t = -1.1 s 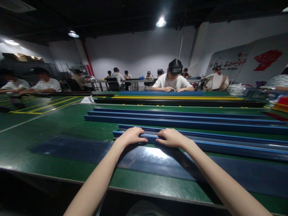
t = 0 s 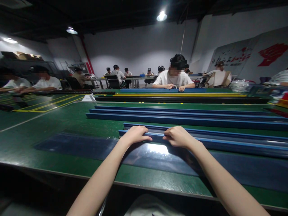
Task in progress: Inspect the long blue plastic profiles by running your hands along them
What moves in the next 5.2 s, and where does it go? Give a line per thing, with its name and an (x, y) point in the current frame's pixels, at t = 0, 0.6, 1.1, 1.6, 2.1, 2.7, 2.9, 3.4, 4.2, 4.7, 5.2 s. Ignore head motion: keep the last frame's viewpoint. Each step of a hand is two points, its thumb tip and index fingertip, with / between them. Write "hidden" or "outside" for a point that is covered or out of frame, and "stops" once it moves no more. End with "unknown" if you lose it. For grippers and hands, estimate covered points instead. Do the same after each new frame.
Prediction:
long blue plastic channel profile: (216, 141) (217, 140) (217, 140) (216, 140) (215, 140) (215, 140) (216, 140) (240, 143) (261, 144) (232, 140) (212, 135)
left hand: (152, 140)/(146, 136) (149, 139)/(141, 135) (149, 139)/(142, 135) (149, 139)/(141, 135) (149, 139)/(142, 135) (148, 139)/(144, 134) (149, 139)/(145, 135) (166, 143)/(163, 138) (188, 141)/(186, 141) (162, 135)/(160, 136) (168, 135)/(168, 132)
right hand: (164, 138)/(168, 141) (161, 139)/(165, 140) (161, 139)/(165, 140) (161, 139)/(165, 140) (161, 139)/(165, 140) (161, 139)/(165, 140) (162, 139)/(165, 139) (181, 142)/(180, 141) (202, 142)/(201, 143) (197, 139)/(198, 140) (187, 135)/(189, 137)

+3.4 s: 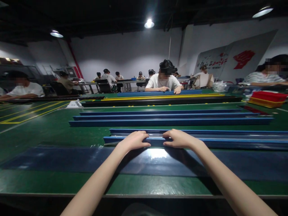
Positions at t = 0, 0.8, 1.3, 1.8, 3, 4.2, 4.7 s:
long blue plastic channel profile: (214, 140) (228, 139) (207, 137) (191, 135) (157, 132) (142, 130) (143, 129)
left hand: (150, 146)/(148, 141) (172, 142)/(169, 142) (147, 139)/(145, 140) (153, 138)/(153, 135) (150, 136)/(150, 132) (132, 130)/(132, 130) (133, 122)/(133, 119)
right hand: (164, 144)/(164, 143) (184, 141)/(183, 143) (180, 139)/(181, 140) (171, 136)/(173, 138) (171, 133)/(173, 135) (171, 130)/(174, 131) (168, 122)/(168, 117)

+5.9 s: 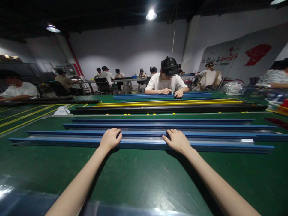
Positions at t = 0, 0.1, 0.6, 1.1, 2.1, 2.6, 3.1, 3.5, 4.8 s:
long blue plastic channel profile: (161, 124) (161, 124) (161, 124) (161, 124) (161, 124) (160, 122) (156, 120) (151, 145) (140, 158)
left hand: (121, 133)/(122, 133) (121, 132)/(122, 132) (122, 132)/(121, 134) (124, 135)/(122, 134) (151, 126)/(151, 117) (149, 125)/(149, 115) (145, 131)/(144, 113) (130, 172)/(133, 143) (131, 195)/(132, 164)
right hand: (163, 136)/(167, 136) (163, 135)/(167, 135) (164, 136)/(167, 136) (166, 138)/(168, 137) (168, 125)/(167, 118) (167, 123)/(168, 114) (173, 129)/(174, 113) (168, 169)/(170, 144) (185, 200)/(182, 171)

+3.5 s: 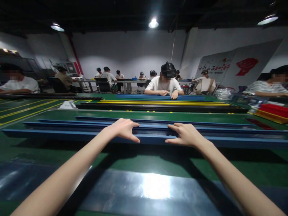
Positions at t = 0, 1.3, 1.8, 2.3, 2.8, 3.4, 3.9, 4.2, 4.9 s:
long blue plastic channel profile: (151, 134) (142, 150) (144, 150) (138, 149) (103, 149) (91, 149) (86, 149) (81, 149) (83, 149)
left hand: (138, 142)/(139, 126) (139, 159)/(138, 141) (188, 153)/(185, 149) (180, 151)/(174, 148) (146, 148)/(145, 145) (147, 146)/(146, 144) (160, 148)/(157, 147) (153, 147)/(150, 146) (156, 146)/(151, 146)
right hand: (166, 141)/(167, 126) (177, 160)/(176, 145) (199, 163)/(196, 149) (191, 161)/(190, 147) (186, 161)/(183, 147) (170, 159)/(171, 145) (164, 160)/(164, 145) (177, 159)/(178, 147) (183, 151)/(186, 150)

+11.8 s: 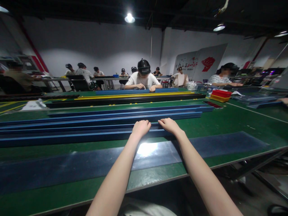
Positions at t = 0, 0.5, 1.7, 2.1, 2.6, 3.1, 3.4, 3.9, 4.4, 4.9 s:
long clear plastic film strip: (122, 159) (122, 159) (122, 160) (122, 159) (123, 147) (124, 136) (125, 134) (124, 132) (126, 131) (128, 131)
left hand: (149, 123)/(148, 126) (150, 120)/(148, 123) (156, 152)/(155, 145) (157, 150)/(156, 144) (159, 136)/(158, 136) (151, 122)/(150, 121) (148, 122)/(147, 122) stops
right hand: (159, 121)/(160, 126) (158, 121)/(160, 126) (159, 121)/(160, 126) (159, 121)/(161, 126) (161, 117)/(163, 122) (154, 119)/(154, 119) (152, 124)/(152, 124) (164, 120)/(166, 123) (177, 118)/(179, 119) (158, 121)/(159, 124)

